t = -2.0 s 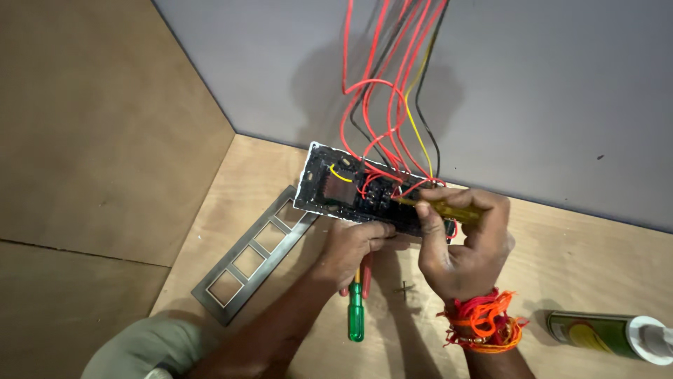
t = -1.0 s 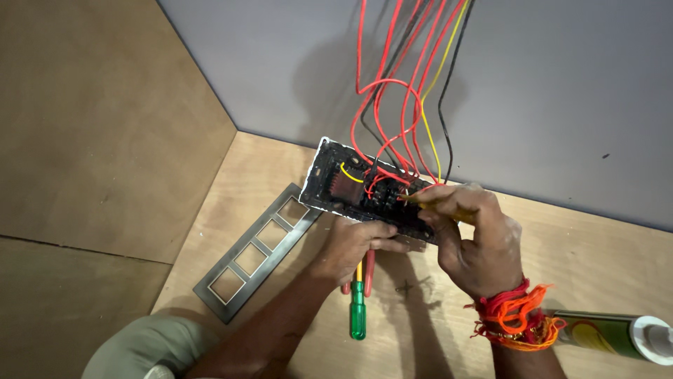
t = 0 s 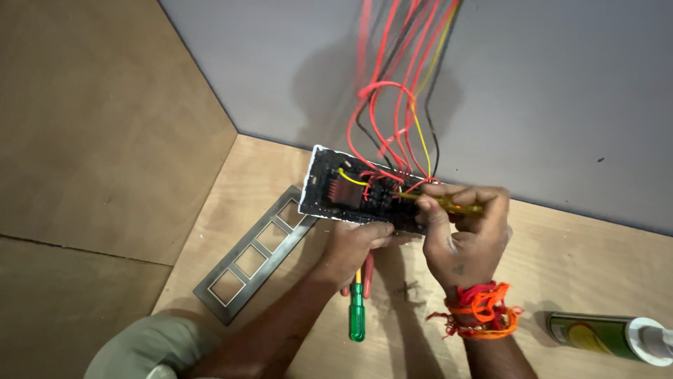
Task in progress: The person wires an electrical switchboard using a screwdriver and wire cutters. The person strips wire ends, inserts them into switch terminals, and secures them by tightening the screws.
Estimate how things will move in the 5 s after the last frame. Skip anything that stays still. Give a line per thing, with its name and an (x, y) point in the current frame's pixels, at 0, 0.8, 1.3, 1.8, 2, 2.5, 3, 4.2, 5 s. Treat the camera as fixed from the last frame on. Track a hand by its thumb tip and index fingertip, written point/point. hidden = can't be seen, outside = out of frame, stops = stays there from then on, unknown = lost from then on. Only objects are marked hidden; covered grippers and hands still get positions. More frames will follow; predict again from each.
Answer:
small yellow screwdriver: (440, 203) (440, 211) (437, 212) (434, 209) (438, 204) (427, 211) (424, 207) (415, 214) (443, 210)
right hand: (429, 196)/(461, 199) (429, 204)/(458, 198) (418, 213)/(446, 202) (428, 203)/(453, 202) (422, 198)/(457, 194) (416, 209)/(449, 201) (401, 204)/(439, 192) (411, 212)/(430, 211) (434, 203)/(467, 203)

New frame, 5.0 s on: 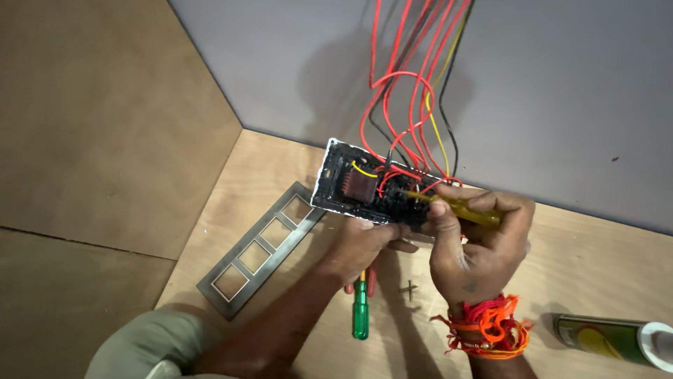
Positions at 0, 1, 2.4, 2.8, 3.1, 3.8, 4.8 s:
black switchboard with white edges: (390, 193) (391, 193) (394, 195) (394, 194) (393, 194) (403, 181) (410, 160)
small yellow screwdriver: (452, 208) (437, 209) (434, 203) (443, 206) (443, 204) (411, 310) (446, 282)
red-handled pliers: (370, 277) (370, 277) (370, 277) (370, 277) (370, 277) (370, 277) (368, 233)
left hand: (402, 228)/(411, 217) (400, 227)/(407, 215) (401, 233)/(406, 228) (392, 232)/(398, 231) (402, 230)/(407, 224) (381, 195)/(395, 191) (355, 181)/(353, 183)
right hand: (443, 202)/(477, 202) (418, 204)/(453, 194) (423, 208)/(450, 197) (415, 206)/(446, 201) (421, 199)/(452, 198) (399, 299)/(406, 275) (381, 252)/(392, 257)

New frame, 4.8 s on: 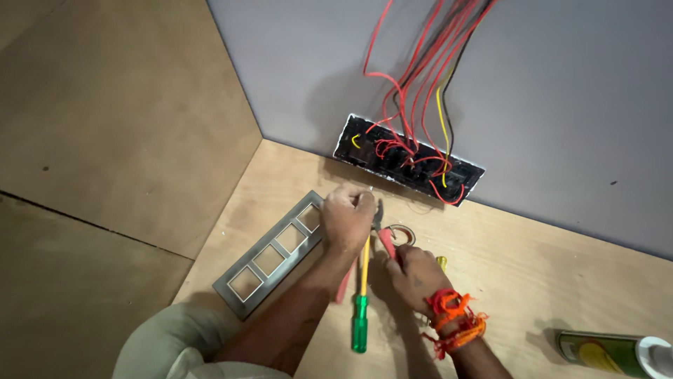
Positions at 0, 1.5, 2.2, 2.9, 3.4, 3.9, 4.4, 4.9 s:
black switchboard with white edges: (408, 160) (408, 160) (408, 160) (426, 187) (444, 190) (440, 192) (428, 192) (426, 164)
red-handled pliers: (379, 238) (445, 247) (356, 252) (360, 261) (360, 261) (360, 261) (360, 261) (354, 253)
loose red wire: (366, 73) (374, 90) (346, 100) (380, 93) (380, 93) (380, 93) (380, 93) (347, 89)
left hand: (367, 193)/(365, 195) (380, 150)/(375, 140) (379, 167)/(376, 166) (357, 156)/(363, 160) (352, 165)/(364, 177) (355, 163)/(368, 174) (351, 148)/(350, 141) (369, 152)/(369, 144)
right hand: (388, 260)/(397, 266) (425, 249)/(418, 237) (351, 267)/(372, 266) (419, 210)/(405, 196) (428, 214)/(410, 200) (425, 215)/(414, 203) (411, 214)/(404, 222) (342, 275)/(361, 247)

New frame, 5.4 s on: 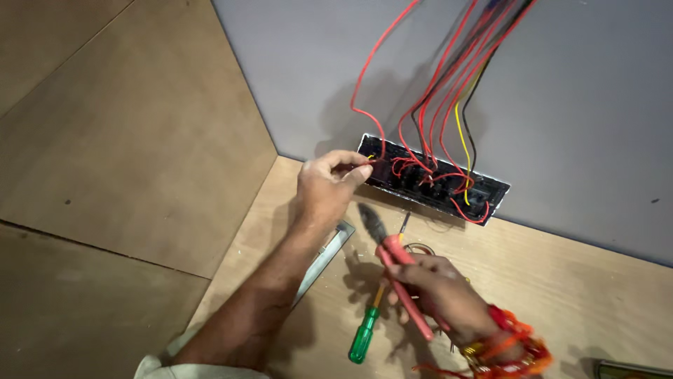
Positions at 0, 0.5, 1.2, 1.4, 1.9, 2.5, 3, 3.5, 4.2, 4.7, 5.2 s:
red-handled pliers: (393, 258) (382, 256) (377, 249) (383, 246) (387, 244) (392, 246) (393, 249) (395, 251) (398, 256) (403, 257) (426, 239)
loose red wire: (352, 106) (367, 134) (406, 137) (407, 139) (410, 135) (404, 132) (407, 136) (417, 140) (406, 136) (383, 89) (383, 89)
left hand: (367, 171)/(363, 165) (374, 176)/(363, 167) (381, 185)/(373, 186) (381, 188)/(374, 190) (380, 189)/(374, 191) (377, 185)/(375, 190) (380, 185)/(377, 190) (381, 188)/(378, 191) (369, 170)/(365, 169) (358, 193)/(365, 186) (386, 185)/(390, 179)
right hand: (396, 273)/(384, 274) (385, 295)/(364, 255) (371, 280)/(364, 247) (372, 273)/(363, 267) (376, 269)/(369, 259) (380, 252)/(370, 267) (383, 262)/(367, 270) (385, 264)/(372, 273) (375, 291)/(379, 282) (401, 284)/(377, 256) (413, 261)/(408, 255)

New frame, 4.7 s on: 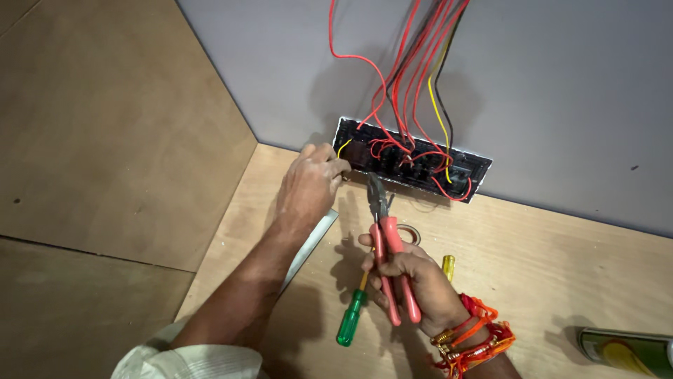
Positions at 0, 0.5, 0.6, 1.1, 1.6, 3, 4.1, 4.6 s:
red-handled pliers: (387, 240) (411, 220) (410, 220) (406, 224) (406, 218) (414, 262) (390, 260) (387, 258)
loose red wire: (335, 56) (335, 56) (335, 56) (335, 56) (335, 56) (335, 56) (335, 56) (321, 5)
left hand: (341, 176)/(348, 169) (368, 166)/(372, 159) (376, 175)/(375, 171) (375, 180)/(378, 177) (375, 181)/(378, 181) (351, 164)/(342, 136) (353, 155)/(350, 148) (334, 74)/(332, 63)
right hand: (388, 267)/(363, 240) (399, 243)/(395, 237) (406, 247)/(400, 225) (399, 237)/(390, 244) (408, 244)/(411, 222) (416, 281)/(432, 285) (380, 270)/(408, 269) (379, 267)/(406, 266)

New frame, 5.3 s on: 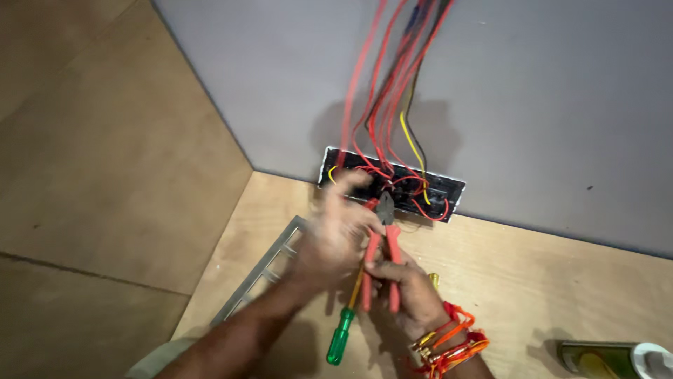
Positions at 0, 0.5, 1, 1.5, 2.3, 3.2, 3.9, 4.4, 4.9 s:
red-handled pliers: (383, 240) (375, 234) (381, 221) (397, 220) (390, 228) (393, 225) (402, 224) (397, 215) (421, 228)
loose red wire: (350, 100) (323, 103) (330, 105) (353, 102) (357, 95) (353, 96) (359, 104) (344, 107) (340, 107)
left hand: (366, 220)/(370, 201) (355, 202)/(350, 193) (359, 197)/(352, 187) (359, 195)/(366, 190) (366, 199)/(370, 194) (361, 194)/(367, 195) (389, 238)/(373, 218) (388, 209)/(362, 201) (388, 196)/(350, 211)
right hand: (375, 266)/(369, 257) (366, 262)/(358, 246) (381, 249)/(385, 212) (387, 244)/(386, 231) (383, 252)/(385, 235) (387, 246)/(387, 239) (399, 252)/(399, 227) (394, 242)/(388, 244) (408, 232)/(391, 239)

